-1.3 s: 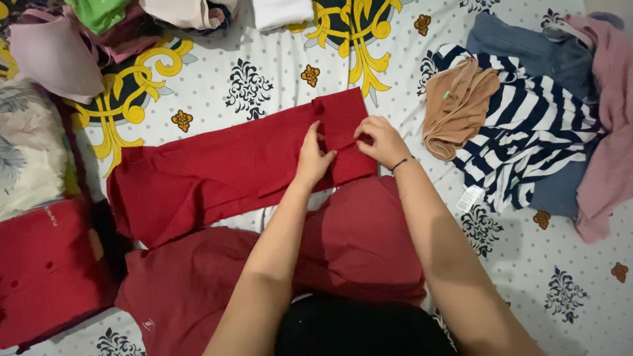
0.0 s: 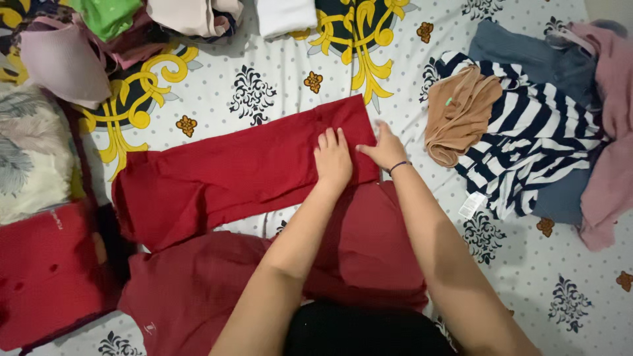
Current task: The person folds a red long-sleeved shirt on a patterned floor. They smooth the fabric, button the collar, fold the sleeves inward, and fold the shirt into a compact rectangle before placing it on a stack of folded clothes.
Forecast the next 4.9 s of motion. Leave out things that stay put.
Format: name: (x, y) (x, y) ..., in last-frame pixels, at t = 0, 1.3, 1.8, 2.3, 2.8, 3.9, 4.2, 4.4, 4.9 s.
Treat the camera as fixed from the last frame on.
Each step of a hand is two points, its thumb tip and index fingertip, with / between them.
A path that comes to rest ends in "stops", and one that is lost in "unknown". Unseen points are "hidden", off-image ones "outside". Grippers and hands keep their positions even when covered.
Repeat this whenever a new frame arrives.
dark red button-up shirt: (245, 175) (276, 153) (267, 151) (267, 152) (270, 149) (263, 142) (263, 140) (266, 138) (204, 168)
left hand: (353, 150)/(338, 127) (300, 104)/(307, 94) (206, 159)/(216, 149) (243, 192)/(191, 147) (232, 184)/(187, 171) (251, 154)/(236, 135) (246, 160)/(216, 144) (245, 154)/(213, 142) (177, 188)/(162, 165)
right hand: (361, 147)/(377, 121) (307, 137)/(316, 112) (279, 167)/(282, 142) (265, 216)/(267, 202) (257, 206)/(232, 181) (275, 143)/(276, 118) (289, 146)/(302, 119) (289, 149)/(296, 125) (236, 170)/(211, 131)

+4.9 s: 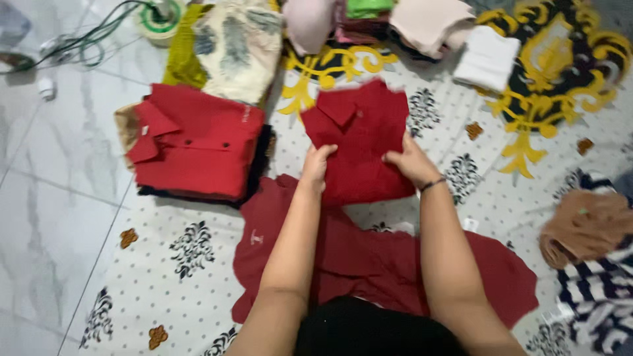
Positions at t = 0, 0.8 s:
dark red button-up shirt: (359, 144) (192, 151)
left hand: (333, 146)/(327, 128) (202, 180)/(161, 194)
right hand: (384, 157)/(383, 123) (221, 164)/(217, 133)

